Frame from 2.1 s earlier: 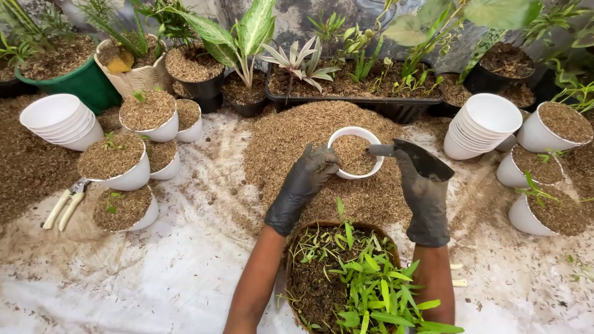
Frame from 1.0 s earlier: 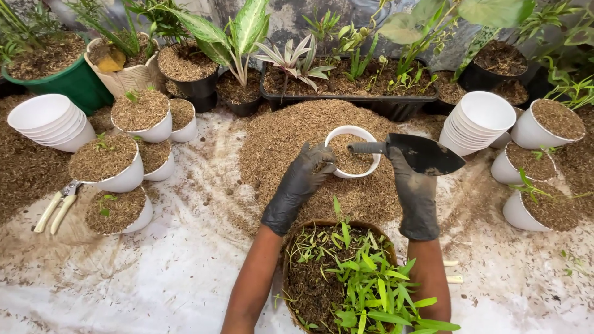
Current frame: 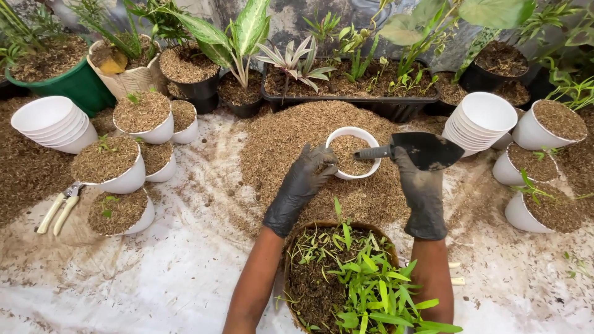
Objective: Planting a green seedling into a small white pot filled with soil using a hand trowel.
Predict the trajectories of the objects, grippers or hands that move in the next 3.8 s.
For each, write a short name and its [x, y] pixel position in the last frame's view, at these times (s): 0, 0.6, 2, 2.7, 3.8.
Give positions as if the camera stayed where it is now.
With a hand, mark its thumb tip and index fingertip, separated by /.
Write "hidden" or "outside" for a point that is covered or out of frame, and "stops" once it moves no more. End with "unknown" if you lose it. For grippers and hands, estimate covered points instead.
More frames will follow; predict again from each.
black hand trowel: [414, 151] [411, 147] [431, 176] [415, 176] [438, 130]
right hand: [391, 147]/[405, 139] [399, 139]/[396, 135] [434, 185]/[432, 190] [415, 187]/[416, 187] [423, 137]/[430, 135]

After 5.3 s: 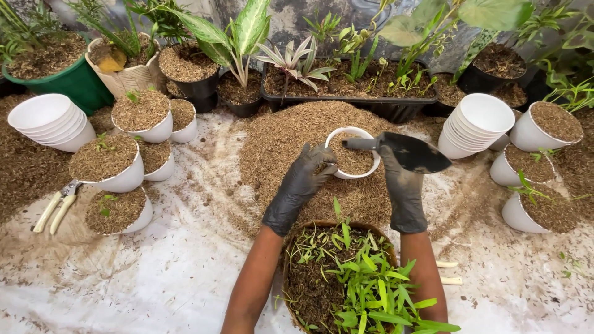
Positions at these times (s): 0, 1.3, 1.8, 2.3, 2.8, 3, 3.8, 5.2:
black hand trowel: [401, 149] [420, 155] [397, 157] [409, 150] [406, 156] [409, 160] [420, 150] [403, 153]
right hand: [382, 145]/[388, 139] [399, 155]/[408, 151] [374, 161]/[390, 151] [388, 154]/[403, 147] [384, 157]/[397, 152] [389, 165]/[401, 156] [400, 146]/[411, 141] [372, 158]/[379, 150]

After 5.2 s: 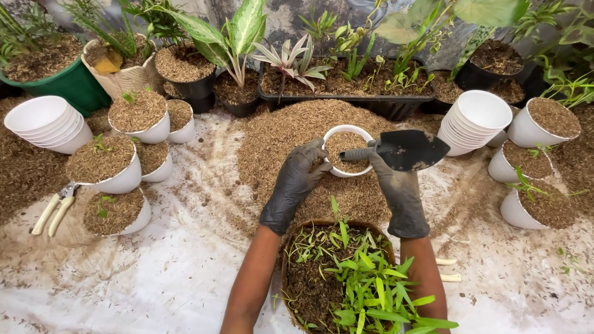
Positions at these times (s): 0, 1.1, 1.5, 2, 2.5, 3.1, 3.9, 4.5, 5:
black hand trowel: [399, 150] [423, 169] [409, 160] [386, 142] [424, 163] [410, 146] [427, 146] [415, 167] [410, 170]
left hand: [332, 168]/[326, 159] [333, 169]/[327, 159] [333, 171]/[327, 161] [333, 170]/[327, 159] [340, 172]/[333, 151] [339, 171]/[332, 150] [373, 191]/[364, 141] [347, 189]/[342, 144] [356, 188]/[357, 144]
right hand: [368, 156]/[375, 147] [421, 179]/[423, 183] [405, 170]/[410, 170] [394, 161]/[397, 151] [423, 173]/[430, 173] [410, 156]/[411, 159] [429, 161]/[437, 156] [419, 176]/[423, 182] [409, 186]/[417, 189]

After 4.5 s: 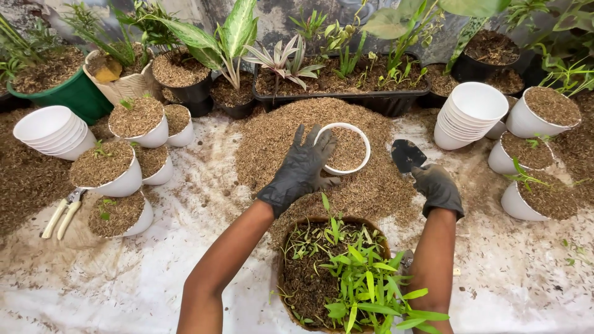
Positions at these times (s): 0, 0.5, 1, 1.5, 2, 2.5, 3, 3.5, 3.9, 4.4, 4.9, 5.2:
black hand trowel: [410, 161] [404, 164] [395, 172] stops
small green seedling: hidden hidden hidden hidden hidden [356, 206] [354, 216] [348, 216] [347, 200] [332, 168] [338, 163] [358, 172]
left hand: [341, 184]/[334, 140] [350, 184]/[350, 140] [355, 183]/[354, 138] [354, 185]/[356, 140] [356, 185]/[356, 139] [352, 176]/[344, 187] [349, 239]/[343, 237] [330, 232]/[323, 229] [334, 209]/[327, 213] [322, 189]/[326, 186] [336, 189]/[338, 181] [346, 189]/[347, 179]
right hand: [416, 171]/[421, 177] [404, 181]/[414, 183] [361, 234]/[355, 230] [363, 250]/[345, 240] [373, 237]/[365, 235] [380, 211]/[368, 206] [362, 236]/[357, 231] [374, 219]/[372, 220] [358, 214]/[348, 205] [372, 208]/[371, 210] [372, 207]/[366, 201] [342, 184]/[347, 173]

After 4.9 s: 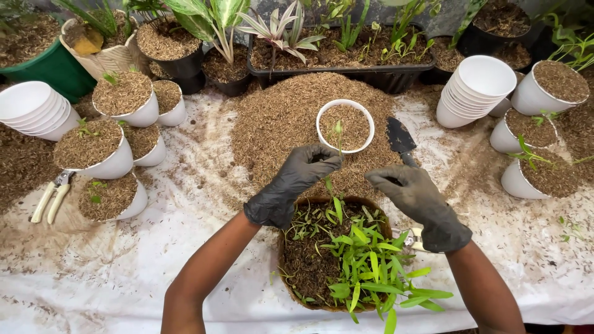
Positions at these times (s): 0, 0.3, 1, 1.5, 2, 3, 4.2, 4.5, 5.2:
small green seedling: [338, 135] [360, 144] [376, 105] [376, 102] [373, 104] [353, 117] stops
left hand: [336, 163]/[338, 155] [346, 162]/[347, 151] [341, 157]/[346, 126] [343, 156]/[340, 127] [345, 155]/[342, 127] [344, 149]/[337, 119] [343, 153]/[341, 128] [346, 154]/[343, 130] [338, 158]/[340, 117]
right hand: [373, 180]/[367, 175] [343, 156]/[348, 145] [360, 110]/[363, 111] [358, 109]/[362, 106] [357, 112]/[363, 107] [345, 125]/[350, 118] stops

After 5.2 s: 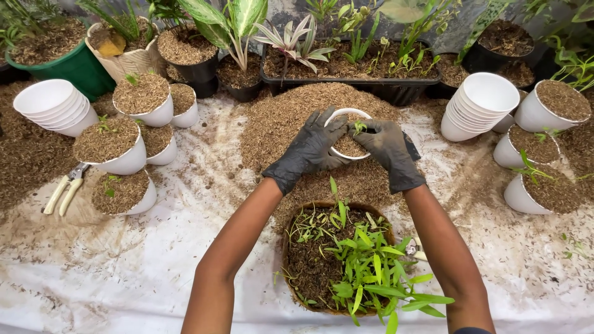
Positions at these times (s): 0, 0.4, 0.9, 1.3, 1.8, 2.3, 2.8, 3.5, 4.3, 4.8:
black hand trowel: [412, 148] [411, 152] [409, 154] [406, 151] [419, 147] [392, 115] [384, 118] [393, 123] [434, 160] [416, 185]
left hand: [345, 167]/[347, 127] [346, 166]/[349, 126] [346, 165]/[347, 121] [338, 155]/[335, 146] [339, 152]/[336, 143] [339, 151]/[336, 136] [340, 153]/[336, 139] [346, 157]/[340, 113] [313, 125]/[339, 110] [337, 151]/[334, 131]
right hand: [348, 136]/[353, 127] [387, 121]/[390, 113] [403, 169]/[413, 178] [406, 165]/[412, 163] [424, 157]/[427, 160] [403, 139]/[409, 129] [407, 134]/[411, 125] [410, 138]/[413, 134] [445, 178]/[447, 183] [417, 201]/[420, 206]

